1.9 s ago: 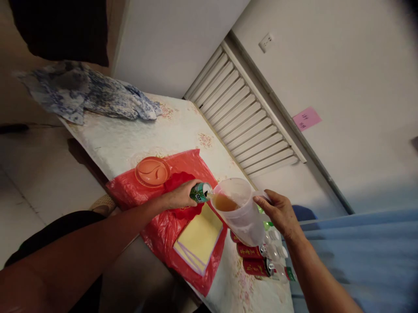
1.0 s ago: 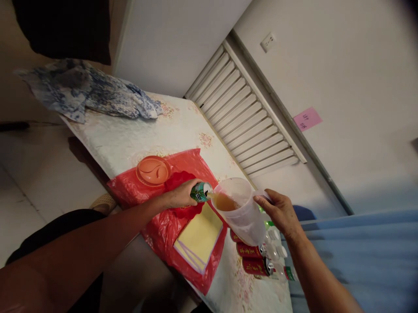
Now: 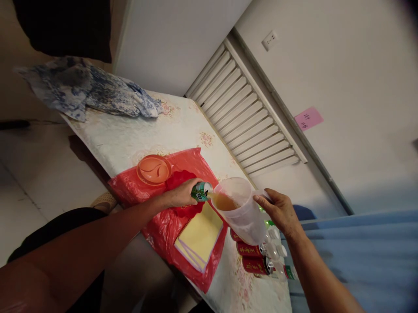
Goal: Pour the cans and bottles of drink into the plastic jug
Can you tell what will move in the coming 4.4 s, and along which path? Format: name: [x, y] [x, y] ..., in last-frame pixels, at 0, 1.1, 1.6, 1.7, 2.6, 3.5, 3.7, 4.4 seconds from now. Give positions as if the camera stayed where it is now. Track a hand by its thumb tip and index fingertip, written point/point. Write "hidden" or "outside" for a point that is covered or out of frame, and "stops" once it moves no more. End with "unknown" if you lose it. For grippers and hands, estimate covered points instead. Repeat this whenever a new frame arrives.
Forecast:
translucent plastic jug: [240, 210] [235, 209] [220, 184] [216, 182] [207, 185] [211, 184] stops
green drink can: [202, 191] [200, 188] [192, 169] [191, 167] [183, 173] [203, 240] [216, 257] [256, 287]
left hand: [198, 202]/[206, 187] [196, 199]/[204, 181] [192, 180]/[194, 162] [191, 178]/[192, 159] [183, 185]/[184, 165] [204, 258]/[204, 226] [210, 272]/[216, 242] [213, 232]/[212, 219]
right hand: [253, 196]/[265, 206] [262, 202]/[265, 216] [257, 188]/[252, 199] [251, 187]/[245, 198] [233, 197]/[228, 205] [210, 257]/[218, 232] [213, 273]/[221, 244] [254, 290]/[260, 277]

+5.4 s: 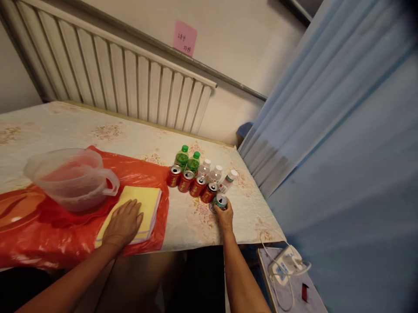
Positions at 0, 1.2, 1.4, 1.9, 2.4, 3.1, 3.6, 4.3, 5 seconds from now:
left hand: [141, 213]/[141, 204] [141, 214]/[140, 204] [141, 213]/[141, 204] [141, 213]/[140, 204] [141, 214]/[140, 204] [135, 213]/[132, 199] stops
right hand: [216, 204]/[222, 196] [217, 207]/[223, 199] [217, 207]/[224, 199] [217, 207]/[223, 200] [222, 209]/[227, 204] [172, 220]/[180, 199] [167, 219]/[174, 197] stops

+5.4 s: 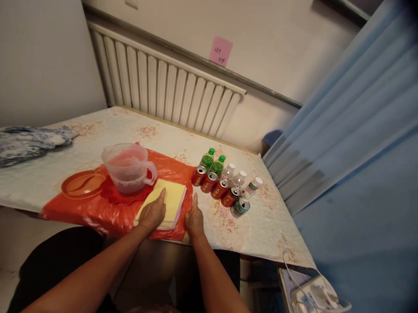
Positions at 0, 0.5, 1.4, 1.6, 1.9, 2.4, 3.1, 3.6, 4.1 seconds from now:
green drink can: [240, 207] [240, 207] [240, 207] [240, 209] [239, 211] [200, 179] [143, 148] [131, 143] [121, 143]
left hand: [163, 204]/[163, 189] [164, 203]/[164, 189] [165, 204]/[167, 199] [165, 204]/[167, 200] stops
right hand: [190, 214]/[196, 194] [190, 214]/[197, 195] [240, 212]/[252, 207] unknown

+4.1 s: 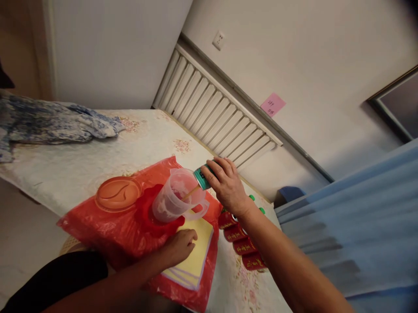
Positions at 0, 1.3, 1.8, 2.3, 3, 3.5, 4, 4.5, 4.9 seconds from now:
green drink can: [205, 177] [193, 170] [175, 171] [155, 172] stops
red can with black rim: [253, 261] [253, 261] [253, 261] [253, 261] [258, 257] [258, 261] [244, 233] [220, 186] [215, 179]
left hand: [190, 245]/[195, 243] [192, 253]/[198, 247] [192, 255]/[199, 247] [194, 246]/[198, 244] [203, 244]/[202, 241] [203, 245]/[202, 241] [200, 245]/[201, 242] [195, 249]/[199, 244] [194, 249]/[198, 245]
right hand: [210, 178]/[199, 169] [188, 176]/[190, 170] unknown

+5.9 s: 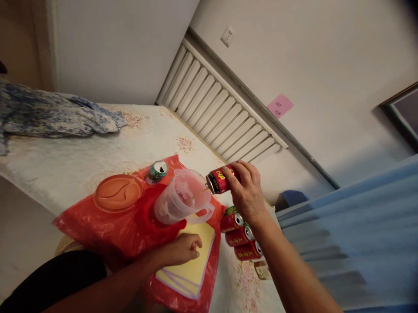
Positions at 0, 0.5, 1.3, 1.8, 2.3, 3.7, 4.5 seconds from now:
red can with black rim: [222, 179] [218, 181] [190, 166] [183, 163] [176, 161] stops
red can with silver top: [248, 250] [248, 250] [248, 250] [248, 250] [248, 250] [251, 251] [240, 213]
right hand: [232, 180]/[222, 168] [228, 181]/[218, 170] [187, 171]/[191, 168] unknown

